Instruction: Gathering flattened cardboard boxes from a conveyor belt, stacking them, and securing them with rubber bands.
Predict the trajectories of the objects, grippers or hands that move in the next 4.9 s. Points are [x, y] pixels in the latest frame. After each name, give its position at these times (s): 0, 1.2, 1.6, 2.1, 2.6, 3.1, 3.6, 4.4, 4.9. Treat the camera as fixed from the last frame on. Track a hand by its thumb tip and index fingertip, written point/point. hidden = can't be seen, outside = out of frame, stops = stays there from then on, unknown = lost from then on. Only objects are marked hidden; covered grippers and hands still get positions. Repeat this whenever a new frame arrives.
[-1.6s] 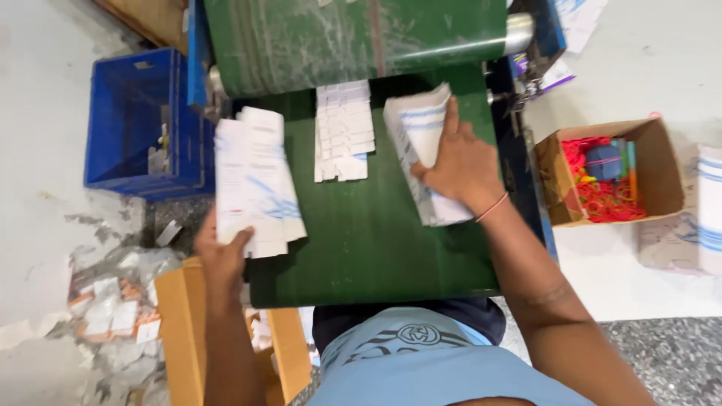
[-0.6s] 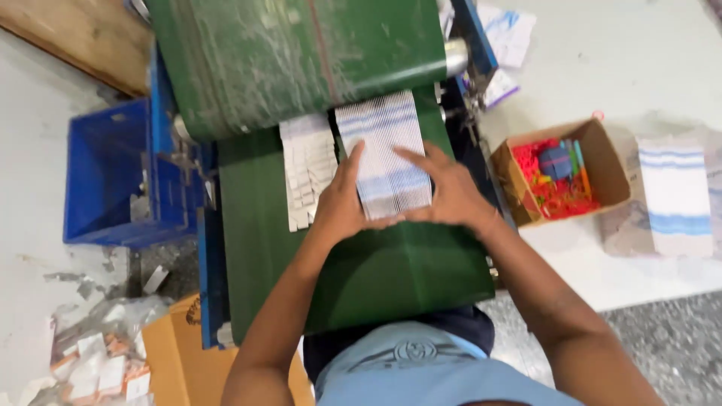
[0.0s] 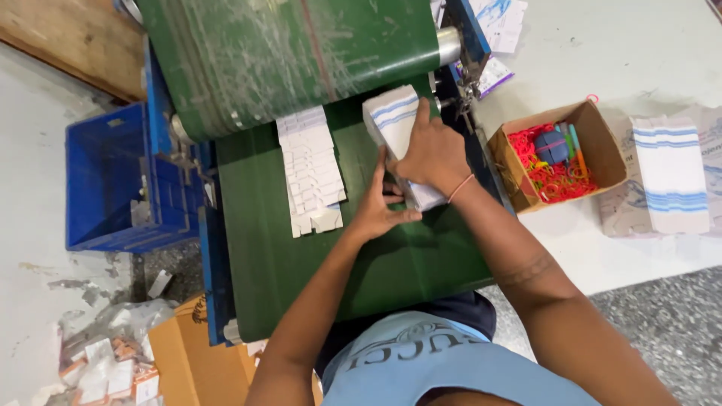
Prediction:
stack of flattened white and blue cartons: [404, 144] [618, 272] [610, 282] [484, 258] [456, 271] [490, 200] [546, 190] [684, 180] [684, 180]
red rubber band: hidden hidden hidden hidden hidden [551, 166] [589, 193] hidden hidden
left hand: [418, 218]/[377, 149] [565, 178]/[573, 170] [570, 172]/[571, 176] [493, 232]/[492, 230] [462, 177]/[491, 159] [487, 257]/[456, 248] [494, 303]/[483, 301] [502, 310]/[500, 308] [437, 280]/[432, 274]
right hand: [389, 164]/[432, 95] [681, 305]/[654, 258] [684, 306]/[657, 264] [557, 281]/[521, 245] [515, 302]/[505, 227] [550, 208]/[512, 191] [611, 198]/[592, 170] outside [448, 266]/[446, 250]

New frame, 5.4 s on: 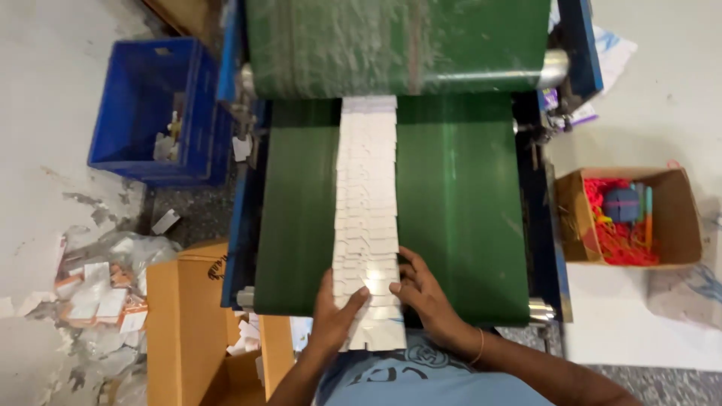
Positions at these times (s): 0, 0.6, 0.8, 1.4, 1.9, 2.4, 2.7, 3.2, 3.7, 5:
stack of flattened white and blue cartons: [368, 231] [360, 155] [357, 146] [356, 157] [354, 163] [353, 169] [352, 170] [348, 177] [347, 185] [377, 213]
left hand: [369, 291]/[346, 263] [364, 150]/[353, 129] [363, 154]/[349, 130] [356, 160]/[352, 134] [352, 167]/[348, 143] [350, 179]/[345, 154] [349, 182]/[341, 159] [346, 195]/[340, 167] [349, 212]/[339, 179] [357, 287]/[366, 223]
right hand: [393, 285]/[393, 249] [370, 160]/[383, 125] [374, 158]/[387, 123] [373, 165]/[384, 133] [371, 173]/[382, 140] [369, 183]/[380, 150] [368, 188]/[380, 153] [368, 198]/[380, 164] [368, 211]/[380, 175] [386, 267]/[417, 207]

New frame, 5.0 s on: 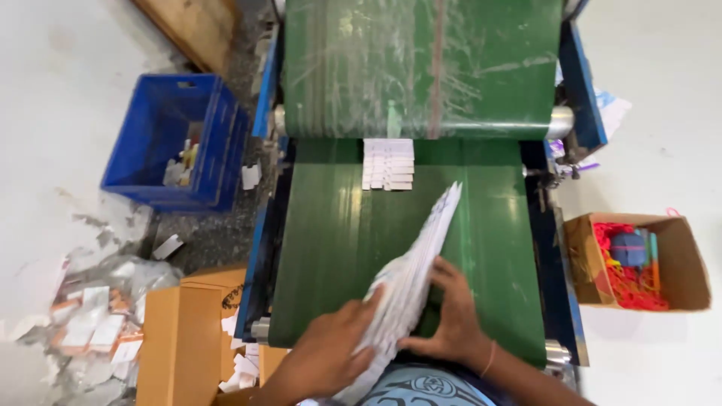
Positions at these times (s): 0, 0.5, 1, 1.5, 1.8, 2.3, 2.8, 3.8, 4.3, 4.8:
stack of flattened white and blue cartons: [404, 288] [443, 211] [448, 212] [452, 212] [447, 217] [443, 224] [444, 227] [436, 212] [433, 219] [439, 224]
small bunch of flattened cartons: [388, 165] [388, 165] [388, 165] [388, 165] [388, 165] [388, 165] [388, 165] [367, 211] [366, 186] [344, 229]
left hand: [370, 356]/[376, 287] [444, 293]/[435, 209] [449, 276]/[439, 194] [451, 282]/[443, 201] [456, 292]/[423, 205] [453, 301]/[423, 213] [453, 307]/[422, 218] [374, 273]/[321, 221] [347, 171]/[342, 173] [311, 242]/[300, 222]
right hand: [399, 333]/[427, 271] [449, 284]/[456, 212] [453, 288]/[456, 225] [452, 277]/[454, 217] [427, 253]/[453, 180] [436, 250]/[456, 185] [438, 254]/[460, 192] [430, 232]/[452, 176] [428, 241]/[453, 182] [432, 249]/[459, 191]

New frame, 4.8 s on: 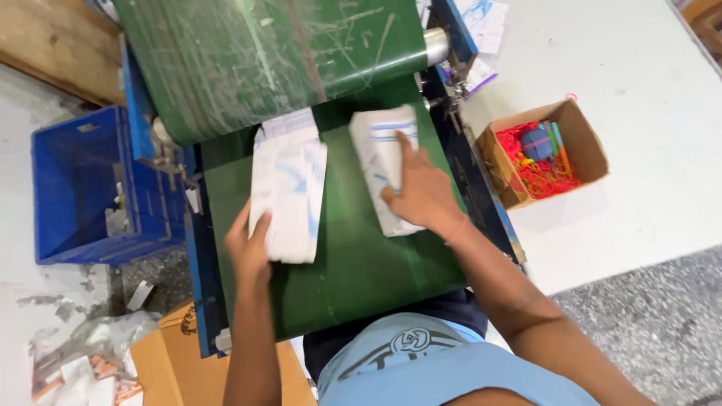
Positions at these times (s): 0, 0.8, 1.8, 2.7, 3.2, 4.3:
stack of flattened white and blue cartons: [387, 169] [391, 154] [407, 147] [403, 140] [405, 157] [421, 153]
small bunch of flattened cartons: [289, 124] [289, 124] [289, 124] [312, 141] [311, 154] [420, 138]
left hand: [270, 214]/[256, 197] [401, 225]/[382, 146] [410, 213]/[395, 140] [305, 187]/[310, 183] [295, 172]/[297, 168] [405, 213]/[384, 156]
right hand: [385, 195]/[400, 131] [407, 233]/[399, 159] [413, 211]/[407, 150] [393, 171]/[426, 95] [399, 180]/[430, 107] [394, 173]/[442, 117]

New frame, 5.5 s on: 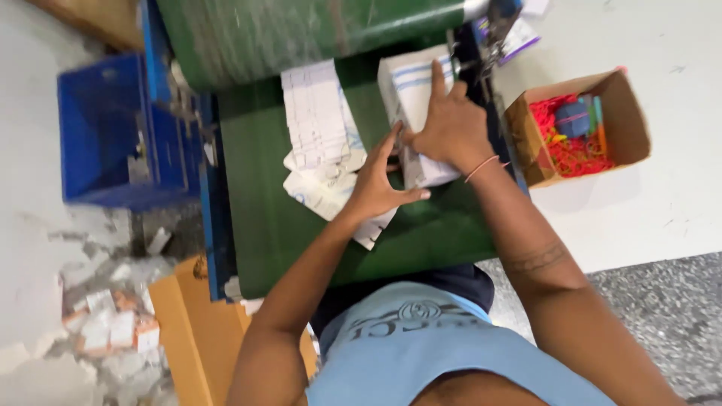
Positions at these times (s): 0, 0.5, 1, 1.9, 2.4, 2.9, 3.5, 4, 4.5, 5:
stack of flattened white and blue cartons: [420, 115] [421, 133] [425, 137] [417, 109] [425, 116] [432, 202] [551, 249] [555, 253] [494, 227] [469, 251]
few loose flattened cartons: [333, 201] [327, 205] [266, 211] hidden hidden hidden hidden hidden hidden hidden
red rubber band: hidden hidden hidden hidden hidden hidden [547, 131] [555, 132] [518, 139] [468, 149]
left hand: [425, 204]/[391, 124] [332, 219]/[314, 213] [270, 226]/[229, 219] [403, 101]/[391, 81] [417, 103]/[393, 83] [422, 224]/[416, 193] [564, 134]/[558, 132] [558, 132]/[552, 133] [465, 208]/[469, 198] [433, 219]/[440, 197]
right hand: [402, 141]/[443, 65] [404, 156]/[441, 81] [412, 166]/[452, 91] [413, 188]/[424, 113] [410, 127]/[451, 58] [462, 229]/[468, 156] [560, 275]/[535, 244] [563, 282]/[539, 250] [520, 257]/[492, 219] [498, 280]/[466, 240]

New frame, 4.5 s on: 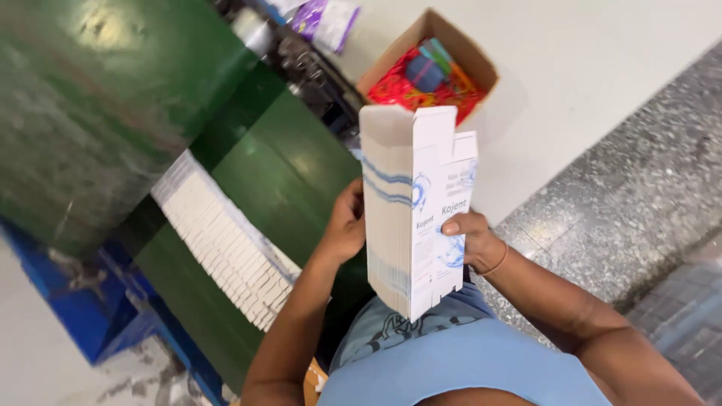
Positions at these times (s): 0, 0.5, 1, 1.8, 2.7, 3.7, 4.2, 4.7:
stack of flattened white and blue cartons: [417, 209] [408, 241] [355, 261] [349, 160] [678, 59] hidden hidden hidden
row of overlapping flattened cartons: [223, 239] [223, 239] [223, 239] [223, 239] [223, 239] [263, 252] [240, 205] [243, 211]
red rubber band: [393, 119] [335, 166] [256, 229] [344, 206] hidden hidden hidden hidden
left hand: [384, 203]/[384, 192] [363, 226]/[362, 201] [226, 280]/[239, 209] [334, 243]/[322, 257] [448, 292]/[448, 278] [313, 336]/[289, 321] [222, 205]/[196, 191] [241, 217]/[208, 198]
right hand: [450, 229]/[415, 201] [442, 258]/[403, 230] [391, 286]/[347, 215] [363, 170]/[341, 146] [638, 56]/outside [345, 317]/[332, 268] [227, 209]/[213, 162] [239, 218]/[227, 169]

